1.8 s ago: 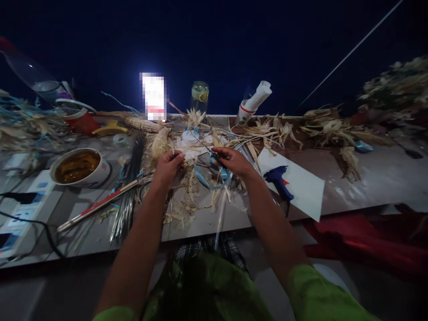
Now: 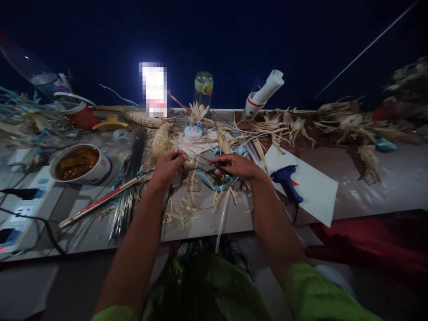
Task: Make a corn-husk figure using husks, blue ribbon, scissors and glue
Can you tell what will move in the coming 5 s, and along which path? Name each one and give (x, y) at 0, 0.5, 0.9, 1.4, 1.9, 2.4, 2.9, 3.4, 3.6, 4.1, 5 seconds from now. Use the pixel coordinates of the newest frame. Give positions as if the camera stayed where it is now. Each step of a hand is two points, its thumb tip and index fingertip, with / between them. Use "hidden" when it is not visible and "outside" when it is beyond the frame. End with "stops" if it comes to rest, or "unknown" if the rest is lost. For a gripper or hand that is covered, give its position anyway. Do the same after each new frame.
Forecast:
black-handled scissors: (211, 162) (211, 164) (211, 165) (217, 153) (211, 156) (206, 161) stops
small corn husk piece: (188, 156) (187, 157) (187, 156) (185, 153) (186, 156) (188, 155) (192, 150) (193, 152) stops
left hand: (188, 156)/(186, 158) (188, 157)/(186, 159) (188, 157)/(185, 158) (185, 154)/(182, 155) (186, 153)/(182, 153) (189, 154)/(185, 156) (179, 148)/(188, 150) (190, 155)/(195, 151) (194, 158)/(197, 153) (196, 159)/(190, 159) (192, 153)/(193, 159)
right hand: (214, 172)/(208, 163) (216, 174)/(209, 165) (217, 173)/(209, 166) (217, 163)/(212, 154) (212, 166)/(212, 157) (204, 149)/(205, 144) (196, 146)/(198, 153) (200, 145)/(203, 153) stops

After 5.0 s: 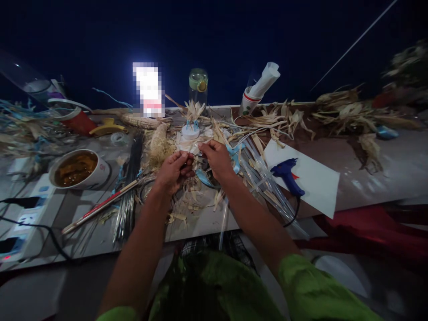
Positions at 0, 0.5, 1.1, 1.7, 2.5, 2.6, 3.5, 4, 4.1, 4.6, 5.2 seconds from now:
right hand: (199, 143)/(204, 152) (200, 142)/(204, 152) (200, 143)/(204, 152) (199, 144)/(202, 153) (193, 148)/(195, 154) (193, 148)/(196, 155) (194, 151)/(199, 158) (194, 150)/(198, 157) (194, 150)/(199, 156) (197, 148)/(200, 152) (220, 132)/(218, 136)

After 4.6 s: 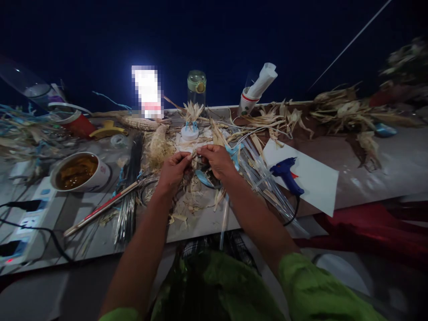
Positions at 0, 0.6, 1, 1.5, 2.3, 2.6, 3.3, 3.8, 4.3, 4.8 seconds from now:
black-handled scissors: (204, 162) (204, 162) (209, 160) (205, 158) (221, 143) (196, 175) (196, 175) (196, 175) (194, 175) (206, 172)
small corn husk piece: (194, 153) (187, 151) stops
light blue ribbon: (204, 178) (204, 178) (204, 178) (204, 178) (209, 181) (214, 188) (213, 176) (224, 164) stops
left hand: (193, 156)/(192, 159) (187, 154)/(185, 156) (182, 153)/(180, 154) stops
right hand: (197, 148)/(199, 153) (219, 132)/(217, 136) (215, 160)/(217, 153) (209, 168)/(210, 158) (234, 134)/(218, 142) (216, 155)/(212, 156) (212, 180)/(208, 183) (209, 187)/(206, 189) (184, 180)/(195, 176) (208, 182)/(208, 169)

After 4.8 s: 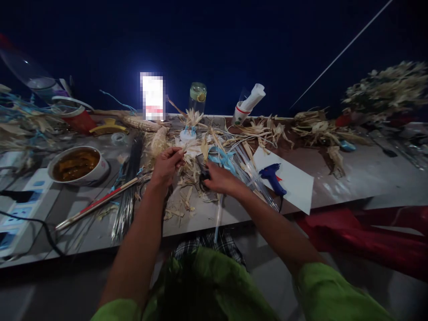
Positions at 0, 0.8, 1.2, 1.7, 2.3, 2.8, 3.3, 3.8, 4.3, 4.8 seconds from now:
black-handled scissors: (203, 172) (223, 175) (224, 184) (231, 162) (232, 159) (236, 162) (234, 162) (232, 164) (232, 165) (234, 170)
small corn husk piece: (187, 150) (186, 147) (185, 149) (185, 150) (192, 156) (196, 165) (198, 167) stops
left hand: (185, 152)/(182, 153) (185, 152)/(181, 152) (186, 153)/(182, 154) (183, 152)/(182, 153) (188, 159)/(187, 159) (191, 167)/(190, 169) (192, 169)/(193, 171) stops
right hand: (205, 181)/(205, 169) (226, 171)/(218, 179) (219, 185)/(218, 189) (238, 167)/(226, 168) (247, 161)/(229, 168) (253, 163)/(235, 171) (252, 163)/(234, 174) (249, 167)/(233, 175) (246, 172)/(232, 174) (247, 176)/(233, 178)

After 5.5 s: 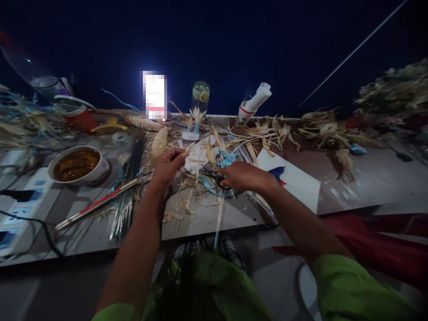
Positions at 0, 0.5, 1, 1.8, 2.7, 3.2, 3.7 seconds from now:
small corn husk piece: (189, 152) (190, 148) (189, 146) (178, 148) (188, 151) stops
left hand: (186, 154)/(186, 156) (188, 153)/(188, 155) (187, 153)/(187, 154) (179, 149)/(178, 151) (187, 152)/(187, 153) (189, 154)/(191, 156) (188, 153)/(187, 157)
right hand: (222, 183)/(220, 175) (213, 153)/(211, 156) (195, 142)/(198, 147) (198, 145)/(198, 150) (188, 149)/(190, 153) (191, 149)/(192, 152) (190, 152)/(188, 152)

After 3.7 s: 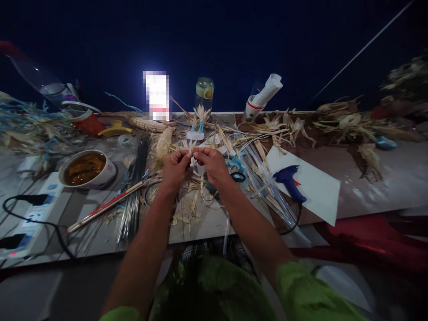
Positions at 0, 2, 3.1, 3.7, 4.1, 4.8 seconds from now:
blue hot glue gun: (289, 180) (287, 179) (200, 159) (202, 159) (203, 161) (206, 157)
small corn husk piece: (192, 152) (190, 151) (179, 149) stops
left hand: (193, 154)/(191, 159) (187, 152)/(188, 154) (178, 150)/(179, 154) stops
right hand: (194, 153)/(193, 153) (285, 185)/(290, 180) (211, 167)/(202, 166) (206, 168)/(200, 168) (206, 169)/(202, 174) (209, 166)/(204, 173)

